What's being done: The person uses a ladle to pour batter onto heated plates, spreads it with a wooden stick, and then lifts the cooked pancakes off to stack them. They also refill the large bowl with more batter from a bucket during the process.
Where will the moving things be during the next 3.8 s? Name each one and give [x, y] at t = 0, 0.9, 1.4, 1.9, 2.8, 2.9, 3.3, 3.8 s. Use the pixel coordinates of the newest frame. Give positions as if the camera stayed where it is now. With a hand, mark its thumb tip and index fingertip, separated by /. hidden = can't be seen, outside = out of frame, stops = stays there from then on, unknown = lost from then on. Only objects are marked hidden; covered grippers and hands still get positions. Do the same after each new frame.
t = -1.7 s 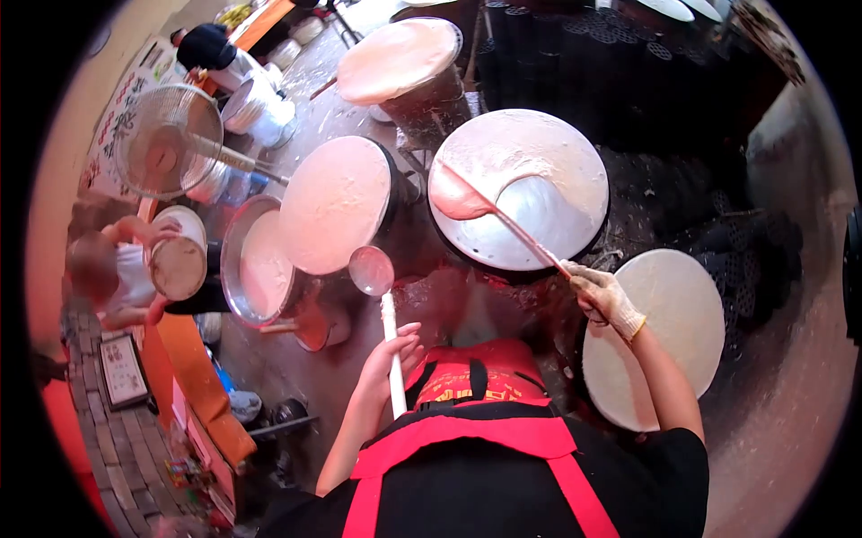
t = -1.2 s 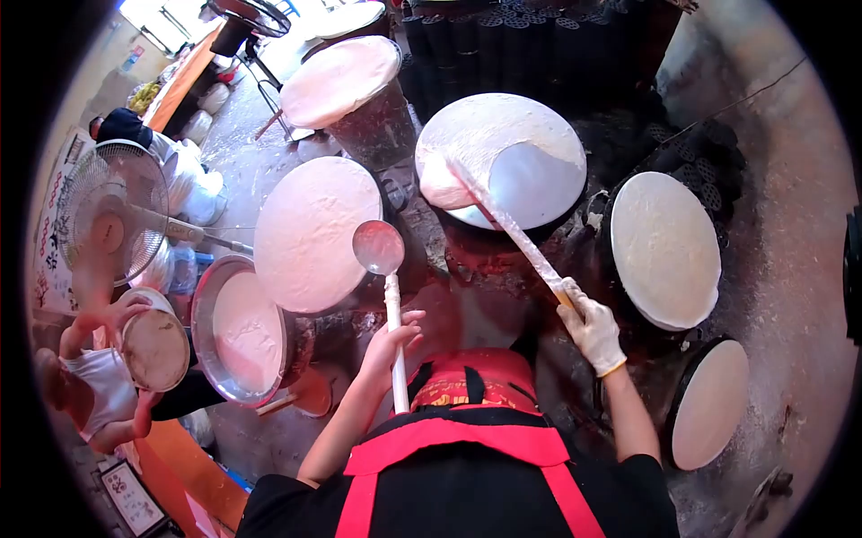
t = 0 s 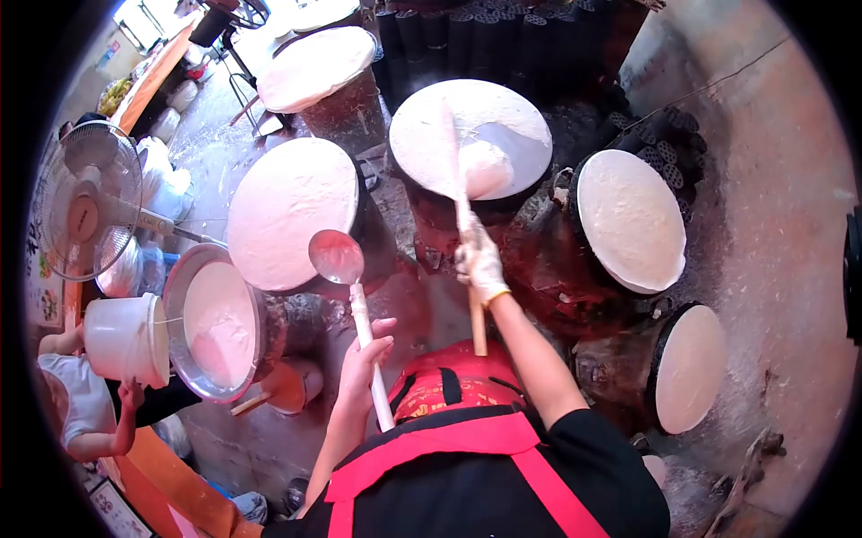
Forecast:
metal ladle with white handle: [360, 307] [464, 256] [453, 241] [455, 244] [441, 225] [435, 198] [461, 175] [411, 247]
flat wooden spreading stick: [465, 222] [548, 203] [548, 157] [541, 170] [536, 187] [545, 198] [519, 207] [546, 207]
left hand: [390, 341]/[391, 322] [497, 289]/[492, 274] [476, 263]/[473, 261] [468, 264]/[469, 263] [450, 237]/[455, 240] [445, 209]/[447, 215] [471, 164]/[464, 167] [422, 251]/[423, 254]
right hand: [469, 230]/[469, 217] [565, 218]/[554, 214] [548, 172]/[549, 164] [540, 175]/[542, 166] [550, 198]/[540, 194] [559, 217]/[552, 207] [532, 217]/[520, 212] [544, 240]/[546, 224]

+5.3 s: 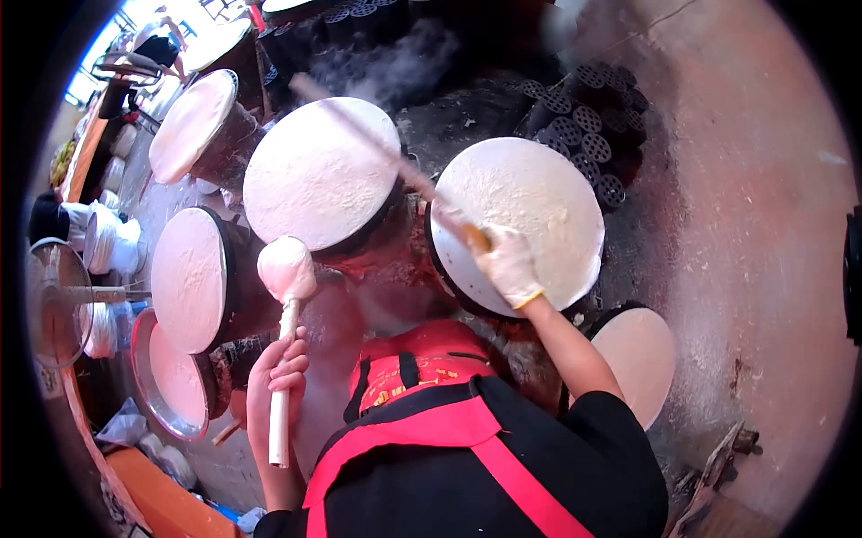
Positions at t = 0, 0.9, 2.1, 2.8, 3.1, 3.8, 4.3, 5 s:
metal ladle with white handle: [288, 323] [155, 317] [124, 300] [541, 293] [555, 272] [458, 254] [333, 322] [358, 356]
flat wooden spreading stick: [418, 182] [204, 66] [248, 158] [596, 337] [567, 359] [543, 330] [544, 312] [566, 302]
thin round pancake: [521, 219] [247, 156] [188, 134] stops
left hand: [281, 338]/[299, 330] [159, 326]/[164, 319] [128, 314]/[133, 306] [530, 303]/[532, 285] [545, 290]/[539, 282] [445, 287]/[441, 278] [345, 342]/[339, 350] [377, 368]/[380, 367]
right hand: [473, 242]/[484, 241] [196, 82]/[201, 85] [239, 168]/[243, 172] [587, 403]/[603, 380] [551, 400]/[562, 381] [534, 342]/[541, 330] [536, 319]/[545, 308] [563, 309]/[562, 298]

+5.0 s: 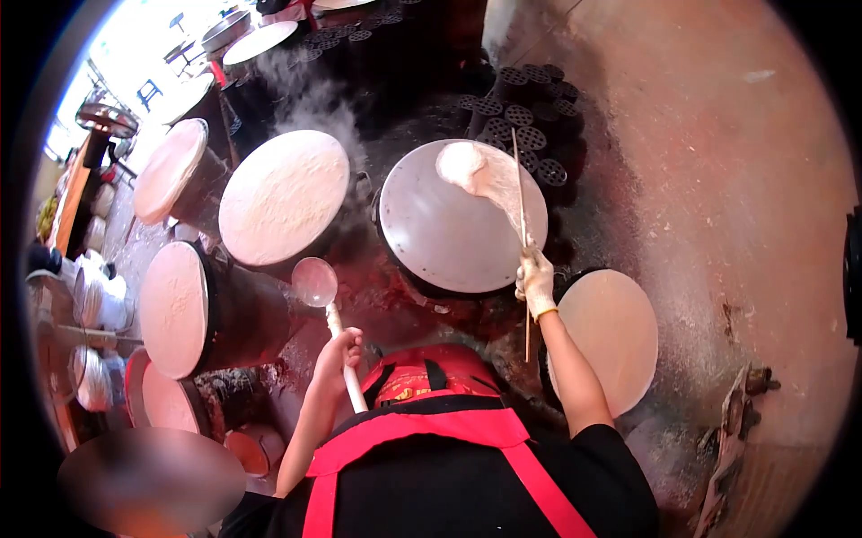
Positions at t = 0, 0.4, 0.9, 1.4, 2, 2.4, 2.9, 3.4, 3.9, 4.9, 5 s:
metal ladle with white handle: [334, 323] [358, 344] [357, 356] [354, 343] [257, 367] [232, 393] [256, 385] [311, 376] [357, 367] [355, 355] [356, 354]
flat wooden spreading stick: [524, 242] [486, 245] [499, 241] [539, 270] [381, 266] [369, 257] [369, 283] [413, 316] [495, 319] [489, 302] [473, 292]
left hand: [354, 333]/[357, 333] [377, 346]/[380, 345] [378, 362]/[380, 362] [373, 357]/[375, 357] [272, 378]/[274, 385] [246, 407]/[250, 401] [271, 400]/[278, 391] [328, 396]/[335, 386] [378, 384]/[380, 383] [361, 373]/[365, 369] [361, 373]/[364, 369]
right hand: [522, 247]/[520, 242] [507, 260]/[494, 259] [535, 259]/[520, 257] [552, 291]/[544, 279] [385, 274]/[374, 285] [361, 259]/[369, 254] [368, 286]/[376, 275] [415, 333]/[414, 319] [505, 341]/[498, 328] [478, 310]/[492, 297] [465, 293]/[473, 281]

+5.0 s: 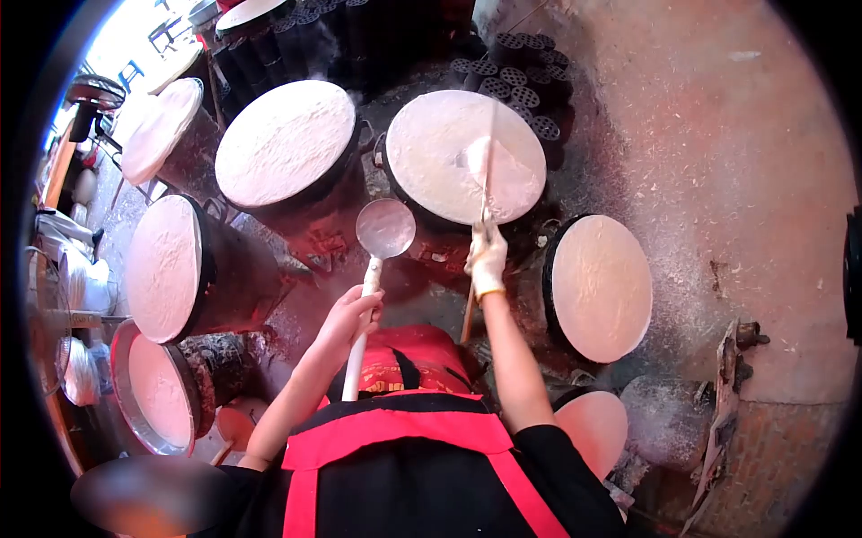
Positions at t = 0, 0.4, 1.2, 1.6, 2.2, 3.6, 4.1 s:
metal ladle with white handle: [372, 276] [364, 280] [419, 200] [367, 232] [258, 247] [243, 262] [210, 341]
flat wooden spreading stick: [482, 222] [494, 211] [467, 248] [469, 230] [470, 136] [423, 354] [375, 162]
left hand: [378, 296]/[380, 293] [372, 297]/[371, 299] [434, 185]/[441, 186] [373, 239]/[378, 242] [260, 258]/[268, 256] [238, 271]/[253, 270] [208, 355]/[220, 346]
right hand: [476, 221]/[481, 213] [491, 218]/[494, 213] [474, 262]/[469, 247] [482, 261]/[487, 244] [472, 122]/[465, 135] [427, 390]/[442, 375] [373, 166]/[365, 179]

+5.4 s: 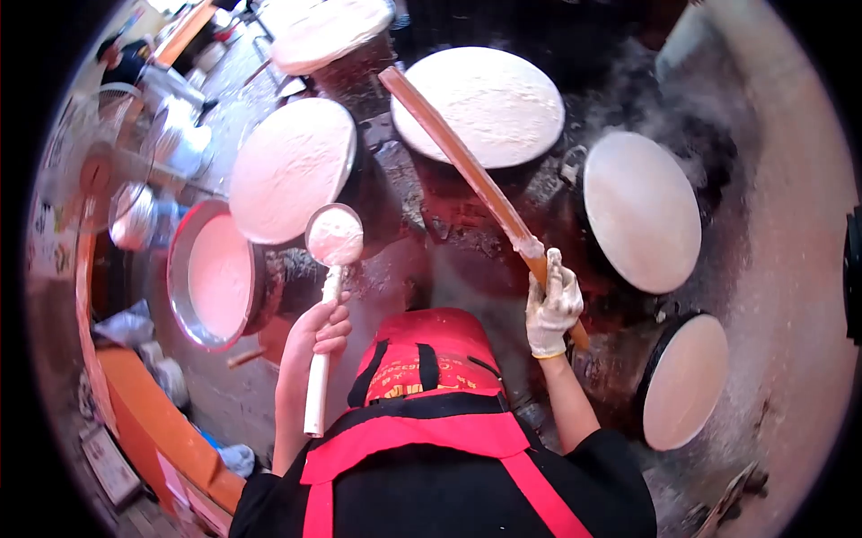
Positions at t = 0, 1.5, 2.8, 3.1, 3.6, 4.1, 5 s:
metal ladle with white handle: [331, 288] [239, 269] [189, 259] [190, 259] [194, 319] [202, 329] [193, 261]
flat wooden spreading stick: [498, 208] [441, 283] [424, 312] [335, 216] [265, 223] [207, 215] outside
thin round pancake: [292, 169] [292, 169] [292, 169] [292, 169] [292, 169] [274, 168] [324, 30]
left hand: [328, 300]/[344, 296] [228, 285]/[246, 275] [185, 270]/[198, 262] [187, 265]/[198, 260] [196, 321]/[201, 317] [203, 330]/[208, 325] [190, 268]/[199, 254]
right hand: [539, 277]/[558, 250] [455, 317]/[457, 316] [415, 356]/[433, 366] [327, 282]/[327, 292] [264, 234]/[266, 217] [237, 195]/[243, 189] outside

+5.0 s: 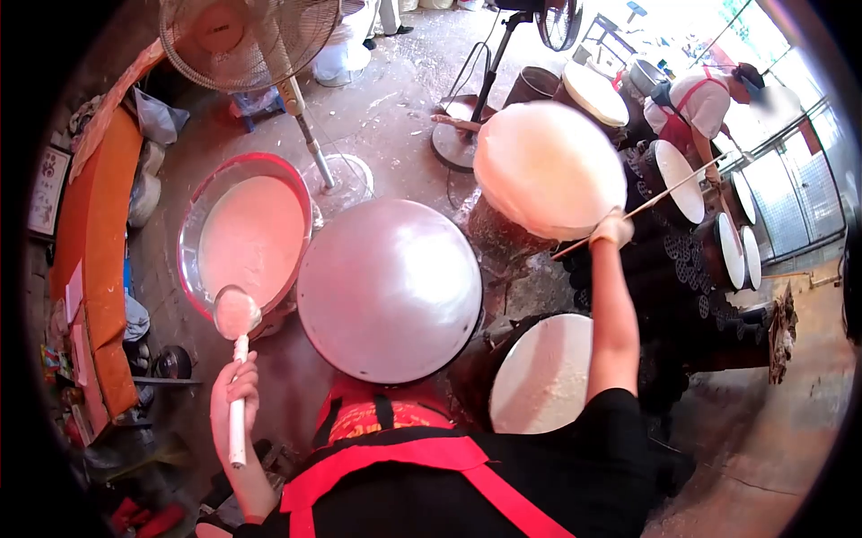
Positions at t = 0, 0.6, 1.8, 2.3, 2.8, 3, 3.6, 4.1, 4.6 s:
metal ladle with white handle: [241, 352] [204, 334] [125, 216] [127, 210] [179, 259] [224, 278] [371, 338] [396, 292] [328, 273]
flat wooden spreading stick: [640, 208] [597, 236] [187, 271] [174, 238] [262, 286] [383, 361] [420, 401] [410, 395] [364, 379]
left hand: [235, 360]/[251, 351] [195, 337]/[211, 333] [122, 211]/[129, 215] [128, 203]/[133, 214] [179, 258]/[181, 269] [221, 275]/[223, 289] [349, 347]/[356, 327] [372, 306]/[378, 293] [314, 290]/[321, 284]
right hand: [618, 205]/[612, 209] [570, 243]/[569, 236] [211, 333]/[199, 299] [190, 282]/[179, 253] [277, 364]/[268, 340] [394, 432]/[388, 399] [408, 426]/[428, 403] [380, 416]/[402, 409] [358, 388]/[350, 378]

